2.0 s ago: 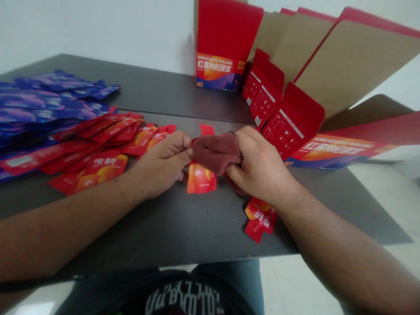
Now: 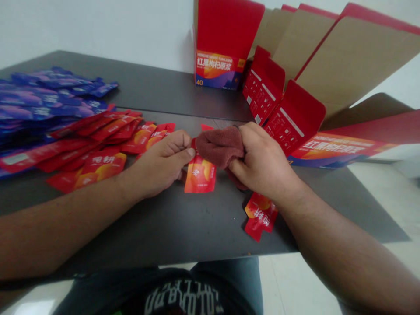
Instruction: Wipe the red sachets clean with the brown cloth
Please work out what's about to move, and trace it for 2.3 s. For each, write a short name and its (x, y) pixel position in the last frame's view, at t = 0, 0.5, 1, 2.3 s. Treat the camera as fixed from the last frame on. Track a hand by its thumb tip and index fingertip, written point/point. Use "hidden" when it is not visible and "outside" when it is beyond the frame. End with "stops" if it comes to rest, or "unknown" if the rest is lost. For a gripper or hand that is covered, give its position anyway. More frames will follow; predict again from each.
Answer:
right hand: (232, 155)/(228, 151) (231, 156)/(228, 152) (231, 157)/(228, 153) (228, 163)/(224, 158)

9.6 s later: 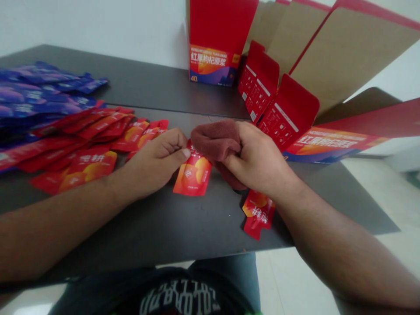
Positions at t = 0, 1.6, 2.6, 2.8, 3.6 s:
brown cloth: (217, 144) (213, 167) (224, 151) (233, 145) (234, 140)
right hand: (220, 156)/(215, 149) (212, 177)/(202, 167) (209, 160)/(211, 151) (217, 156)/(224, 144) (220, 148)/(224, 140)

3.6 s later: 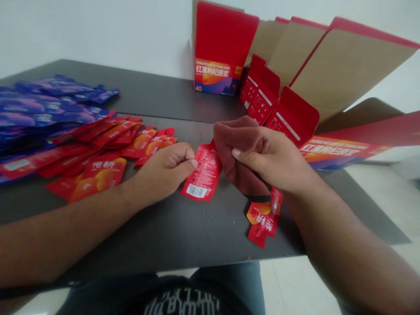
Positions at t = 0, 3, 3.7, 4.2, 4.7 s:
red sachet: (204, 170) hidden (203, 153) hidden hidden
brown cloth: (238, 149) (221, 156) (213, 169) (220, 156) (213, 170)
right hand: (225, 156)/(228, 148) (225, 166)/(226, 162) (224, 175)/(222, 171) (227, 170)/(224, 163) (223, 172)/(217, 171)

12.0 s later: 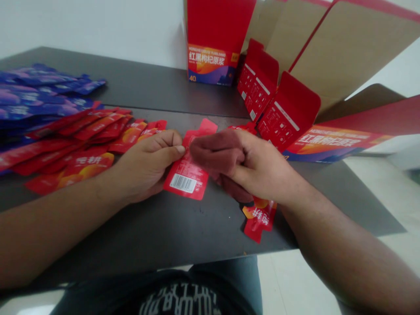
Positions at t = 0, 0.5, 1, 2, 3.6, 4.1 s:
red sachet: hidden hidden (197, 157) (195, 181) (195, 170) hidden
brown cloth: (218, 156) (226, 141) (210, 160) (211, 162) (218, 153) (226, 141)
right hand: (220, 163)/(207, 148) (224, 152)/(213, 131) (222, 168)/(217, 163) (221, 169)/(218, 166) (220, 166)/(212, 156) (223, 158)/(213, 142)

